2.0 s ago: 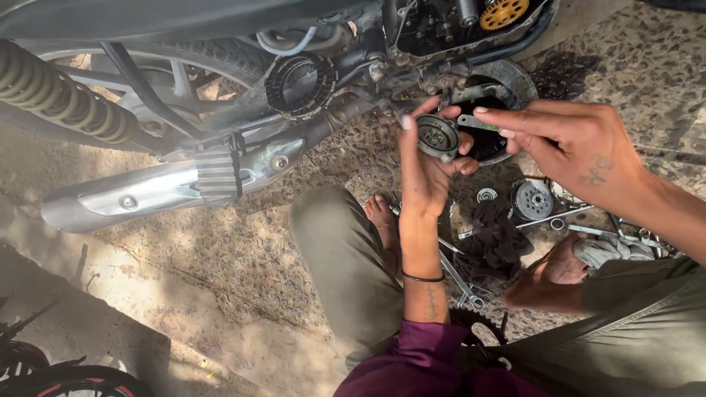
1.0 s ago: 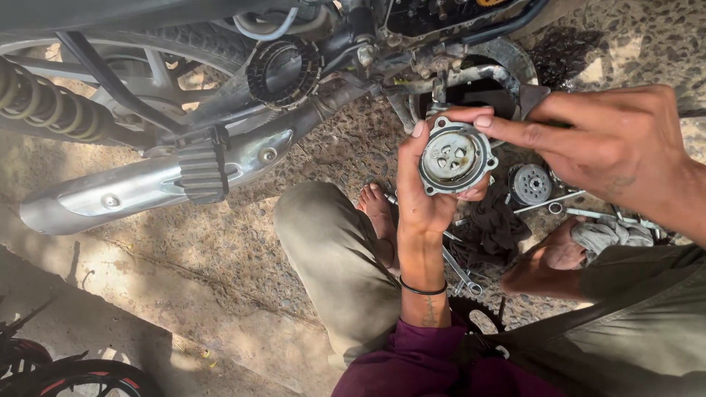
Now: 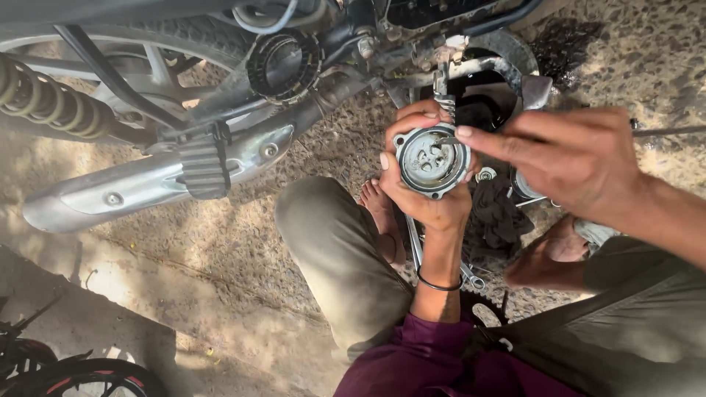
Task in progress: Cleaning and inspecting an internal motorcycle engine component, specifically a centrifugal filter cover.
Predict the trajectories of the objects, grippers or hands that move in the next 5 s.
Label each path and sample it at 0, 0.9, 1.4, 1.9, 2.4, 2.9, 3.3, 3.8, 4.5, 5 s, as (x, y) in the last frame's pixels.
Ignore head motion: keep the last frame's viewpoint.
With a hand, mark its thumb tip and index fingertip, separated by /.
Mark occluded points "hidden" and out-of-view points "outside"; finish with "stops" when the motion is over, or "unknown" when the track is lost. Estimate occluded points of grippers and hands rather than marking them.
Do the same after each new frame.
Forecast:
round metal centrifugal filter cover: (431, 160) (424, 164) (421, 160) (422, 160) (412, 124) (411, 130) (409, 136) (381, 121) (419, 115) (414, 128)
green hacksaw blade: (455, 140) (455, 146) (452, 142) (451, 143) (494, 99) (472, 127) (489, 117) (471, 125) (481, 107) (474, 115)
left hand: (380, 159)/(427, 129) (376, 166)/(415, 129) (377, 168)/(414, 132) (374, 171)/(409, 131) (367, 127)/(400, 81) (355, 123)/(395, 91) (344, 131)/(410, 103) (331, 119)/(368, 77) (381, 112)/(411, 84) (357, 122)/(399, 84)
right hand: (503, 147)/(463, 146) (500, 156)/(454, 161) (485, 160)/(454, 154) (493, 158)/(452, 155) (521, 104)/(490, 84) (514, 133)/(474, 115) (522, 123)/(489, 102) (508, 127)/(470, 112) (511, 119)/(482, 94) (509, 133)/(478, 105)

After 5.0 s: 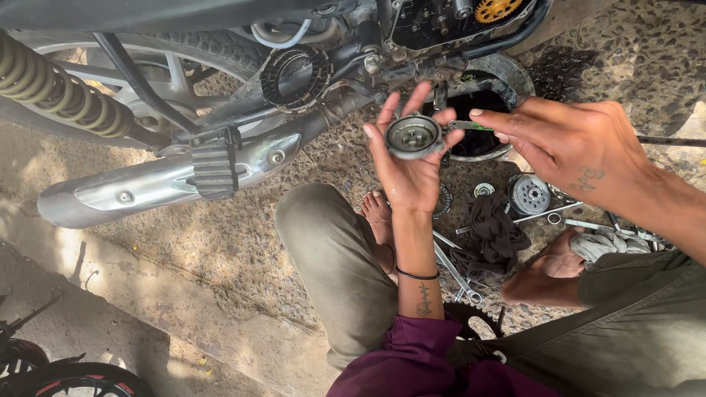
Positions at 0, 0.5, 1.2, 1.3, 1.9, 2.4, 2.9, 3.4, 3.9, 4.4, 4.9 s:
round metal centrifugal filter cover: (415, 137) (410, 146) (441, 127) (439, 132) (439, 162) (427, 169) (420, 174) stops
green hacksaw blade: (472, 126) (460, 142) (479, 117) (484, 112) (464, 152) (450, 169) (443, 181) (438, 193) stops
left hand: (360, 128)/(403, 95) (359, 131)/(401, 98) (396, 119)/(422, 96) (398, 120)/(426, 102) (389, 138)/(437, 133) (379, 156)/(419, 146) (372, 165)/(408, 155) (372, 167)/(409, 153) (376, 165)/(410, 150) (374, 162)/(408, 146) (370, 163)/(402, 149)
right hand: (506, 144)/(477, 116) (505, 152)/(470, 126) (506, 138)/(477, 110) (511, 131)/(481, 104) (501, 162)/(471, 149) (492, 173)/(460, 160) (490, 172)/(458, 161) (485, 178)/(450, 167) (481, 185)/(444, 182) (483, 183)/(452, 180) (493, 187)/(445, 185)

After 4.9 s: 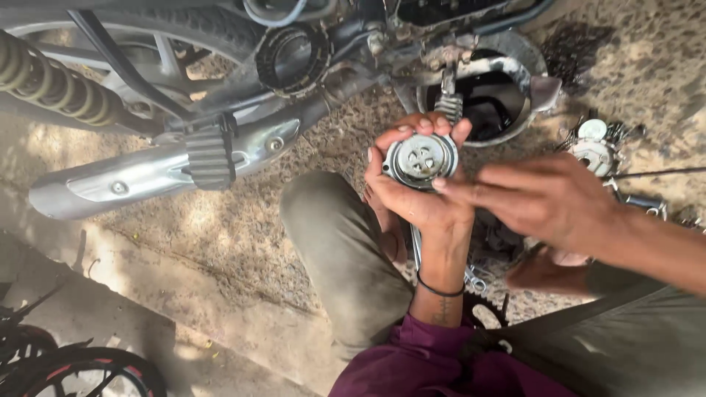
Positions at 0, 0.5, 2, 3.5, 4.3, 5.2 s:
round metal centrifugal filter cover: (421, 160) (424, 157) (431, 157) (421, 163) (429, 140) (405, 159)
green hacksaw blade: (439, 182) (441, 174) (443, 175) (440, 185) (468, 142) (468, 158)
left hand: (368, 150)/(402, 134) (372, 148)/(408, 131) (385, 136)/(427, 116) (375, 159)/(397, 141) (380, 136)/(401, 99) (364, 143)/(376, 133)
right hand: (500, 172)/(449, 171) (497, 174)/(455, 173) (506, 166)/(451, 168) (493, 182)/(456, 180) (497, 157)/(466, 134) (524, 165)/(483, 159)

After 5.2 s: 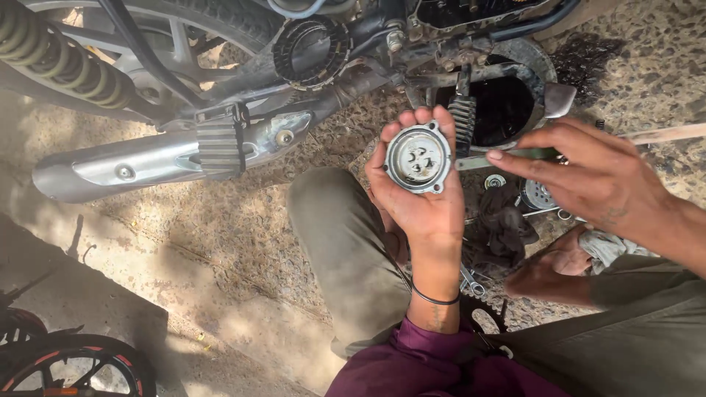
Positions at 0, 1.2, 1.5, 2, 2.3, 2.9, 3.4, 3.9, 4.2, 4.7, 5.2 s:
round metal centrifugal filter cover: (418, 159) (440, 161) (431, 160) (384, 155) (405, 159) (442, 150) (474, 129) (443, 140) (442, 146) (441, 148) (436, 149)
green hacksaw blade: (481, 161) (491, 150) (484, 157) (551, 120) (587, 100) (522, 107) (534, 90) (472, 135) (474, 129) (477, 134) (466, 153)
left hand: (378, 141)/(392, 132) (391, 136)/(435, 132) (384, 136)/(426, 133) (330, 145)/(363, 133) (353, 137)/(388, 125) (400, 148)/(397, 93) (429, 131)/(455, 84) (382, 147)/(414, 95) (382, 168)/(403, 113) (379, 173)/(400, 124) (376, 173)/(393, 124)
right hand: (536, 171)/(497, 162) (541, 163)/(511, 145) (541, 169)/(501, 148) (625, 118)/(604, 113) (639, 105)/(604, 96) (519, 143)/(507, 106) (514, 127)/(519, 68) (526, 156)/(490, 132) (526, 149)/(495, 127) (523, 151)/(492, 130) (503, 170)/(480, 157)

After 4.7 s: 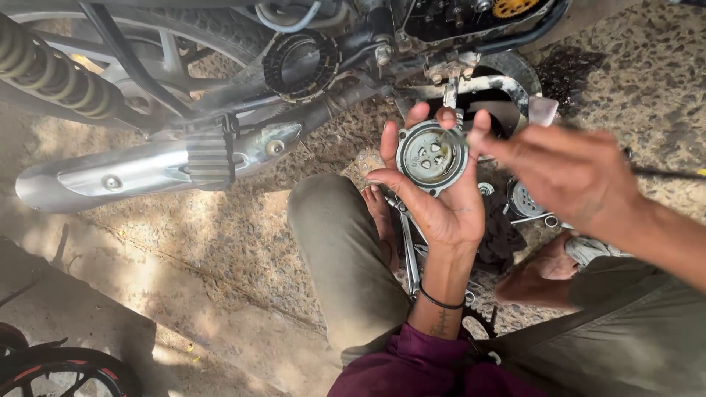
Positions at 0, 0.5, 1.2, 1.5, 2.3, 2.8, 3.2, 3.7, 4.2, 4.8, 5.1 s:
round metal centrifugal filter cover: (431, 156) (427, 157) (427, 159) (422, 165) (416, 175) (416, 174) (416, 174) (418, 173) (454, 146) (467, 152) (498, 151)
green hacksaw blade: (467, 141) (456, 160) (461, 157) (442, 174) (443, 179) (448, 177) (442, 187) (441, 195) (492, 120) (510, 118) (505, 125)
left hand: (371, 181)/(390, 133) (368, 182)/(384, 133) (366, 181)/(383, 134) (376, 167)/(377, 116) (368, 171)/(401, 151) (367, 168)/(404, 149) (366, 169)/(401, 152) (369, 167)/(402, 149) (394, 144)/(428, 111) (424, 136)/(452, 104) (434, 129)/(493, 108)
right hand: (512, 157)/(480, 138) (492, 176)/(469, 164) (497, 170)/(469, 151) (495, 193)/(459, 176) (498, 188)/(458, 181) (503, 174)/(456, 173) (500, 190)/(454, 190) (505, 193)/(451, 193) (531, 137)/(506, 110) (546, 142)/(524, 107) (542, 144)/(520, 114)

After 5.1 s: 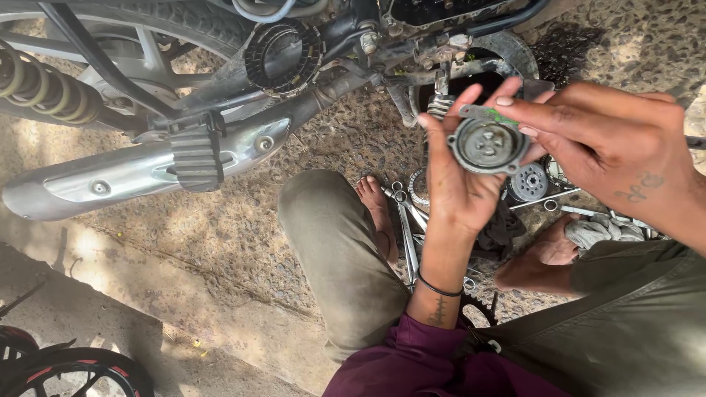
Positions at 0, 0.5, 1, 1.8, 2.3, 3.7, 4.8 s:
round metal centrifugal filter cover: (488, 141) (441, 135) (418, 155) (414, 149) (412, 148) (422, 147) (418, 142)
green hacksaw blade: (491, 115) (474, 117) (454, 137) (447, 143) (448, 141) (456, 131) (464, 147)
left hand: (421, 120)/(481, 96) (400, 123)/(425, 88) (362, 166)/(391, 134) (370, 177)/(373, 157) (363, 185)/(358, 141) (384, 187)/(386, 149) (371, 144)/(383, 111)
right hand: (531, 133)/(505, 103) (526, 145)/(488, 115) (501, 163)/(466, 140) (492, 165)/(467, 146) (504, 157)/(465, 138) (502, 150)/(471, 131) (495, 167)/(466, 132)

